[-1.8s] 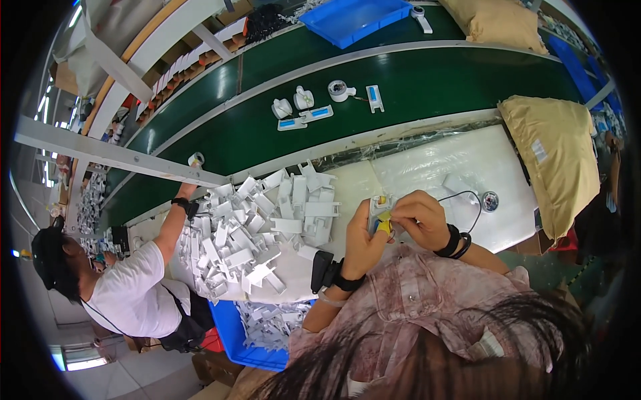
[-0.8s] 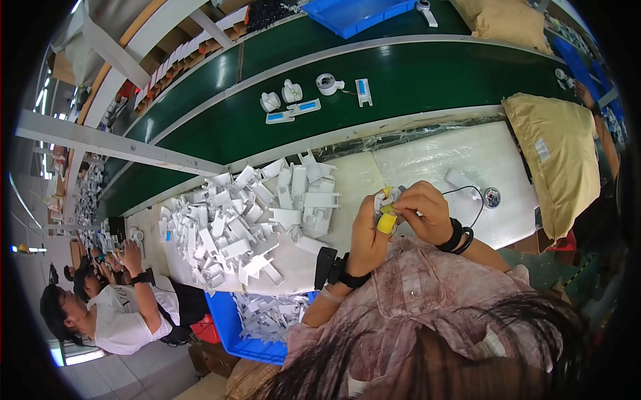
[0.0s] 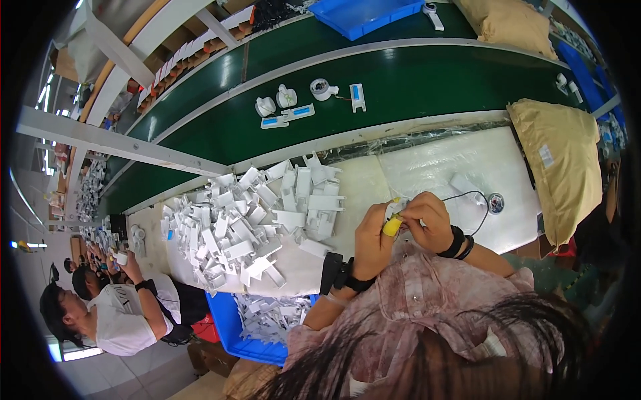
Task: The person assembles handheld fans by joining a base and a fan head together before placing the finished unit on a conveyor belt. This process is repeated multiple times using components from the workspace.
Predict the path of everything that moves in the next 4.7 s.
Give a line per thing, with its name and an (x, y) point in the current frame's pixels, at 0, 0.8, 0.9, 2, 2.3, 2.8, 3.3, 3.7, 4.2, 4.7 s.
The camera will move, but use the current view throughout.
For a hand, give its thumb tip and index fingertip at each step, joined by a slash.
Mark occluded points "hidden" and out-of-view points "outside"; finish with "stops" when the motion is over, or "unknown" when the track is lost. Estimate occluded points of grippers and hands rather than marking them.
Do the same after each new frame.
white handheld fan with blue battery: (396, 211) (397, 73) (390, 84) stops
white handheld fan with blue battery: (269, 114) (260, 121) (261, 119) (369, 194) (369, 190) (379, 204) (396, 213) stops
left hand: (391, 216)/(393, 209) (270, 136)/(266, 124) (273, 136)/(268, 125) (363, 217)/(366, 198) (371, 197)/(366, 173) (371, 196)/(382, 186) (391, 219)/(394, 191) (392, 223)/(396, 194) (399, 225)/(396, 198) (398, 223)/(395, 199)
right hand: (404, 217)/(404, 214) (413, 105)/(412, 97) (413, 109)/(413, 102) (381, 207)/(377, 203) (396, 223)/(389, 217) (404, 198)/(405, 189) (407, 215)/(408, 210) (406, 220)/(407, 214) stops

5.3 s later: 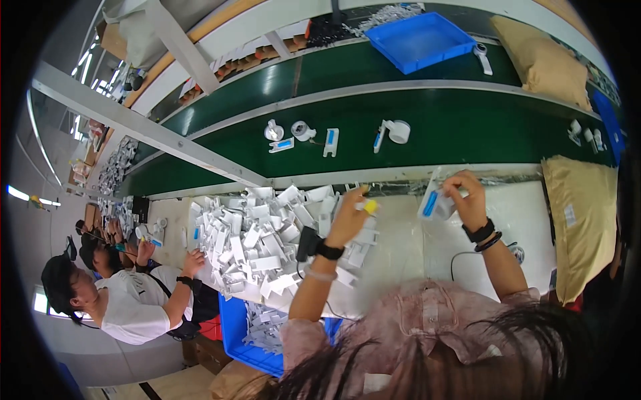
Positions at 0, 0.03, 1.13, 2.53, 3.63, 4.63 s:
white handheld fan with blue battery: (439, 198) (437, 189) (417, 131) stops
white handheld fan with blue battery: (277, 137) (277, 137) (265, 138) (429, 254) (432, 247) (433, 245)
left hand: (372, 214)/(371, 198) (352, 202)/(351, 190) (269, 149)/(266, 153) (387, 231)/(402, 220) (414, 255)/(420, 232) (423, 254)/(425, 235)
right hand: (444, 195)/(444, 193) (445, 181)/(446, 180) (445, 186)/(443, 183) (424, 256)/(418, 257) (430, 251)/(433, 248) (432, 250)/(434, 245)

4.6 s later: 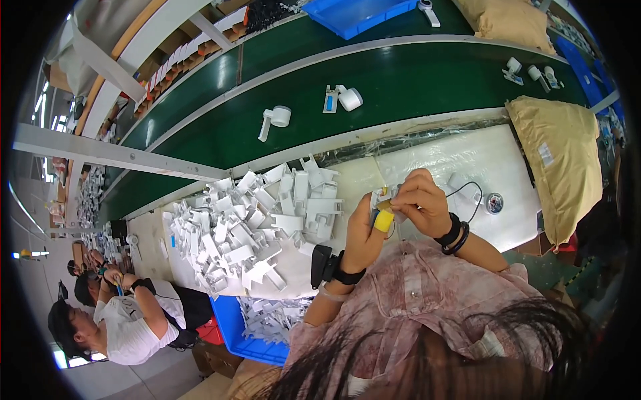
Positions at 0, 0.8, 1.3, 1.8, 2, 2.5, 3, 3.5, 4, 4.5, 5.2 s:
white handheld fan with blue battery: (385, 199) (386, 195) (390, 201) (392, 208) (390, 209) (377, 168) (291, 115) (272, 122) stops
white handheld fan with blue battery: (512, 70) (512, 70) (512, 70) (512, 70) (512, 70) (512, 70) (512, 70) (483, 62) (456, 77) (409, 228) (411, 246)
left hand: (386, 212)/(385, 193) (388, 207)/(386, 194) (391, 213)/(391, 192) (393, 218)/(393, 196) (390, 218)/(391, 198) (366, 157)/(370, 148) (329, 113)/(308, 105) (359, 175)/(355, 161) (405, 168)/(389, 136) (395, 217)/(392, 198) (380, 208)/(386, 194)
right hand: (396, 207)/(395, 202) (395, 210)/(394, 201) (400, 212)/(397, 208) (402, 218)/(398, 217) (400, 218)/(396, 217) (412, 181)/(411, 169) (477, 95)/(475, 87) (483, 73)/(483, 72) (444, 121)/(445, 120) (425, 232)/(424, 228) (414, 210)/(414, 203)

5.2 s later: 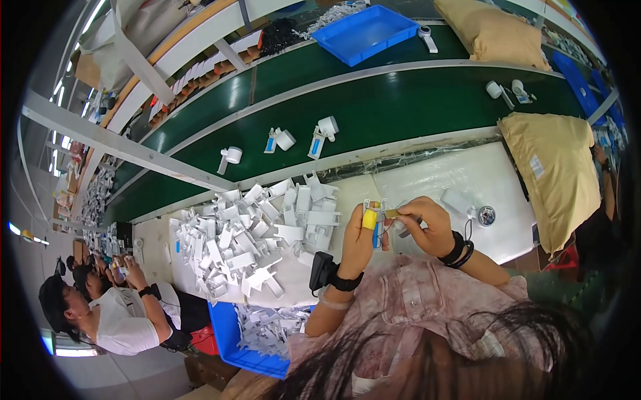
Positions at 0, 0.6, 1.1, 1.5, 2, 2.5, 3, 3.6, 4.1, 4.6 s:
white handheld fan with blue battery: (385, 222) (390, 221) (392, 222) (393, 222) (393, 222) (394, 225) (396, 217) (332, 136) (294, 141) (294, 141)
white handheld fan with blue battery: (499, 93) (499, 93) (499, 93) (499, 93) (499, 93) (499, 93) (499, 93) (499, 93) (465, 95) (426, 128)
left hand: (373, 216)/(379, 205) (386, 236)/(388, 214) (390, 235)/(392, 219) (392, 235)/(396, 218) (393, 233)/(394, 221) (394, 236)/(396, 221) (390, 221)/(394, 219) (317, 137)/(319, 137) (326, 164)/(312, 151) (410, 184)/(403, 150)
right hand: (404, 217)/(403, 210) (399, 230)/(401, 225) (401, 230)/(402, 224) (404, 229)/(404, 224) (403, 229)/(404, 224) (405, 231)/(405, 228) (402, 224)/(404, 218) (466, 119)/(470, 111) (472, 115)/(475, 114) (437, 147)/(439, 154)

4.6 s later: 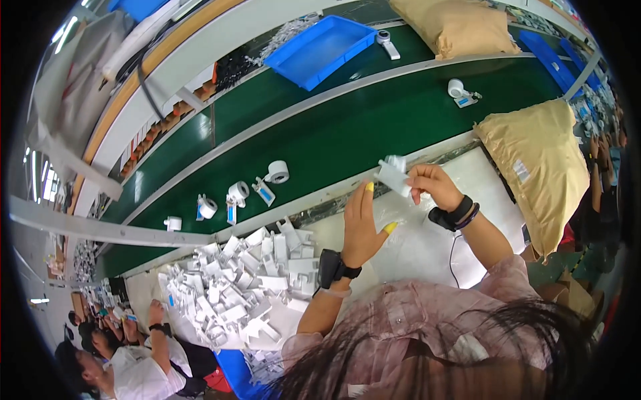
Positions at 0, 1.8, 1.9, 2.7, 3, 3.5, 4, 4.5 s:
white handheld fan with blue battery: (394, 174) (366, 323) (364, 324) (358, 307) (359, 310) (362, 312) stops
left hand: (385, 221)/(373, 188) (358, 286)/(372, 287) (360, 289)/(374, 286) (357, 271)/(360, 255) (365, 280)/(361, 257) (371, 294)/(369, 266) (374, 297)/(372, 270) (381, 294)/(374, 268)
right hand: (410, 179)/(412, 185) (388, 282)/(385, 281) (389, 284)/(386, 283) (386, 270)/(384, 264) (386, 277)/(384, 272) (383, 285)/(383, 283) (383, 285)/(383, 284) (388, 287)/(385, 288)

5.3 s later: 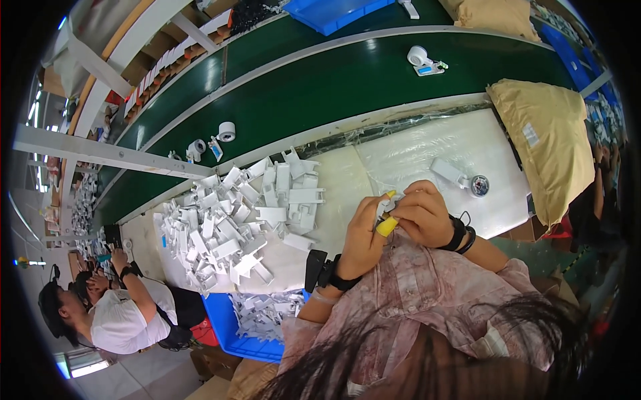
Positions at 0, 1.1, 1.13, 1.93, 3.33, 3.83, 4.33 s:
white handheld fan with blue battery: (388, 207) (383, 214) (383, 214) (344, 160) hidden hidden hidden
white handheld fan with blue battery: (424, 62) (424, 62) (424, 62) (403, 61) (409, 236) (361, 247) (353, 239)
left hand: (387, 219)/(388, 197) (366, 204)/(381, 194) (366, 203)/(378, 191) (333, 150)/(344, 149) (363, 216)/(368, 205) (373, 223)/(376, 213) (362, 217)/(363, 196)
right hand: (396, 218)/(396, 214) (400, 229)/(388, 187) (399, 233)/(386, 188) (427, 84)/(420, 77) (399, 222)/(391, 224) (399, 220)/(397, 210) (389, 212)/(388, 206)

